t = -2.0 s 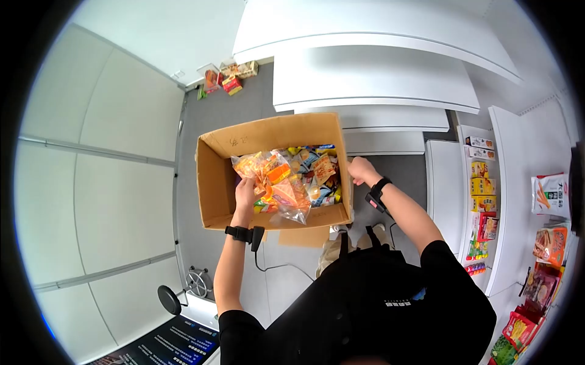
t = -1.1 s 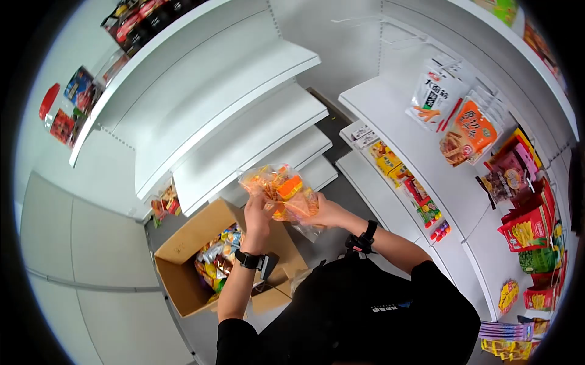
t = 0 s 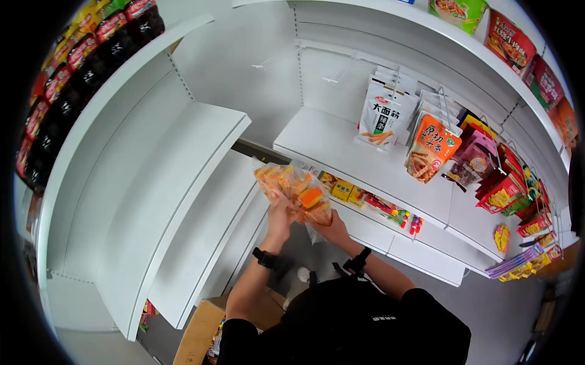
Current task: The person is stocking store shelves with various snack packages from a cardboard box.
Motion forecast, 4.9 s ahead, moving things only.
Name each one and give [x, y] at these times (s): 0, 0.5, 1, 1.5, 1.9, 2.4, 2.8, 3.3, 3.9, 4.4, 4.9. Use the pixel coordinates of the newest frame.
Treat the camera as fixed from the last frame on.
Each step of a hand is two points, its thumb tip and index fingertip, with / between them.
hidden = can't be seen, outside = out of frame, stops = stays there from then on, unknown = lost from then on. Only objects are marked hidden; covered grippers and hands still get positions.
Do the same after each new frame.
clear bag of orange snack packs: [293, 192] [303, 157] [310, 120] [329, 95] [331, 103] [334, 107] [333, 106] [338, 115] stops
left hand: [290, 202]/[291, 204] [294, 162]/[294, 166] [306, 112]/[307, 117] [330, 92]/[329, 95] [334, 107]/[331, 108] [332, 100]/[332, 112] [323, 108]/[321, 120] [311, 116]/[309, 126] [298, 145]/[304, 154] [281, 201]/[288, 206] [269, 275]/[276, 273]
right hand: [314, 225]/[327, 212] [319, 193]/[334, 183] [336, 157]/[345, 159] [344, 142]/[347, 150] [341, 138]/[341, 146] [339, 137]/[337, 146] [333, 134]/[330, 143] [332, 132]/[328, 141] [334, 147]/[328, 156] [324, 172]/[318, 183] [306, 212]/[302, 223]

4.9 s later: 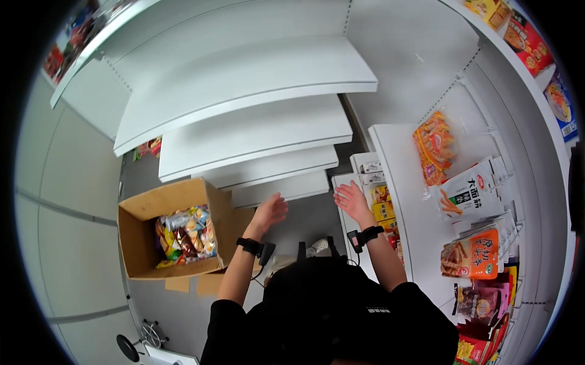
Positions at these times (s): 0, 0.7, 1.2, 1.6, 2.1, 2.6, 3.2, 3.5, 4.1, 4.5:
left hand: [277, 194]/[283, 200] [228, 282]/[239, 281] [225, 317]/[234, 315] [217, 321]/[226, 318] [176, 308]/[186, 305] [159, 290]/[168, 288] [142, 263]/[151, 265] [142, 248]/[147, 251] [156, 237]/[159, 237] [165, 236]/[167, 239]
right hand: [352, 181]/[340, 186] [312, 253]/[302, 254] [308, 274]/[298, 276] [301, 276]/[292, 279] [224, 269]/[222, 272] [179, 270]/[185, 271] [180, 261]/[183, 268] [186, 252]/[189, 259] [191, 251]/[197, 258] [192, 246]/[197, 254]

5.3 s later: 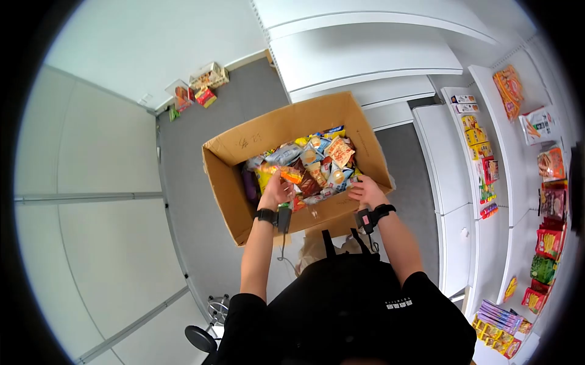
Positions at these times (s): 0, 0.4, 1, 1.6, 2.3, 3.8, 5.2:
strip of orange snack packets: [282, 173] [384, 189] [449, 199] [457, 185] [468, 138] [498, 105] [500, 86]
left hand: [278, 169]/[288, 176] [387, 197]/[392, 197] [440, 211]/[439, 213] [434, 184]/[437, 191] [441, 119]/[450, 133] [492, 89]/[490, 92] [493, 63]/[492, 64]
right hand: [358, 174]/[353, 180] [411, 170]/[392, 179] [479, 193]/[471, 187] [489, 188]/[482, 182] [498, 140]/[492, 137] [518, 122]/[513, 120] [510, 105]/[509, 106]

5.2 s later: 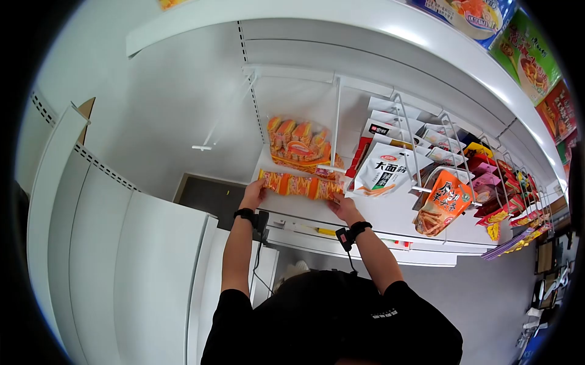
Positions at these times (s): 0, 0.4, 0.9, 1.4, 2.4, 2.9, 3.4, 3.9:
strip of orange snack packets: [301, 185] [304, 177] [303, 175] [302, 176] [314, 186] stops
left hand: [263, 177]/[265, 181] [268, 167]/[269, 170] [270, 166]/[271, 169] [274, 172]/[267, 168] [284, 199]/[283, 198] [308, 236]/[308, 235] [321, 281]/[321, 279] [315, 320]/[316, 319]
right hand: [334, 193]/[333, 191] [335, 186]/[336, 184] [339, 183]/[340, 179] [338, 186]/[342, 179] [345, 197]/[343, 197] [355, 212]/[354, 214] [360, 227]/[358, 230] [358, 234]/[354, 236]

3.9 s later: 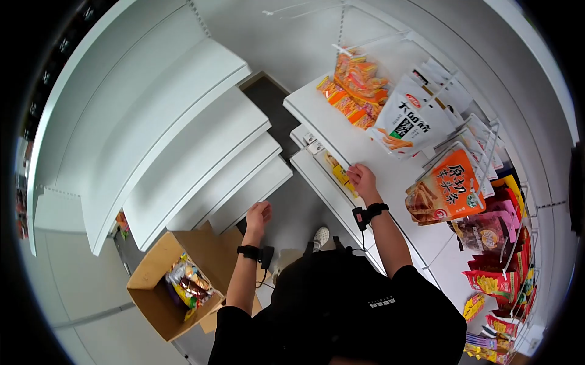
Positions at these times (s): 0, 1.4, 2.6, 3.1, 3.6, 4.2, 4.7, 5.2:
brown snack bag: [194, 287] [194, 287] [194, 287] [194, 287] [194, 287] [192, 292] [193, 291] [177, 299]
left hand: [265, 202]/[268, 204] [205, 329]/[211, 330] [206, 325]/[212, 328] [201, 321]/[208, 326] [191, 297]/[196, 301] [186, 288]/[187, 296] [182, 290]/[185, 291] [163, 304]/[168, 303]
right hand: [358, 165]/[354, 166] [264, 269]/[265, 271] [195, 282]/[200, 279] [186, 271]/[193, 272] [191, 264]/[194, 267] [187, 268]/[192, 267] [186, 266]/[191, 265] [180, 272]/[188, 272]

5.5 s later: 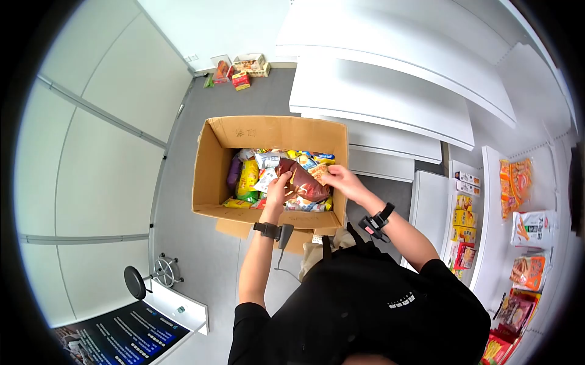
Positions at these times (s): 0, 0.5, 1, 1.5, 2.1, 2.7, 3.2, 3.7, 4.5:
brown snack bag: [303, 181] [332, 179] [394, 182] [463, 187] [485, 184] [489, 152] [502, 149] [506, 145] [509, 144]
left hand: [289, 173]/[291, 176] [322, 176]/[321, 177] [405, 172]/[399, 169] [477, 177]/[467, 175] [493, 184]/[484, 181] [490, 148]/[482, 148] [486, 138]/[479, 140] [486, 127]/[480, 128] [480, 130]/[474, 132]
right hand: [324, 177]/[329, 169] [347, 202]/[346, 189] [417, 206]/[408, 196] [478, 210]/[471, 202] [494, 199]/[486, 195] [495, 160]/[489, 158] [502, 151]/[498, 153] [505, 145]/[501, 148] [507, 149]/[496, 155]

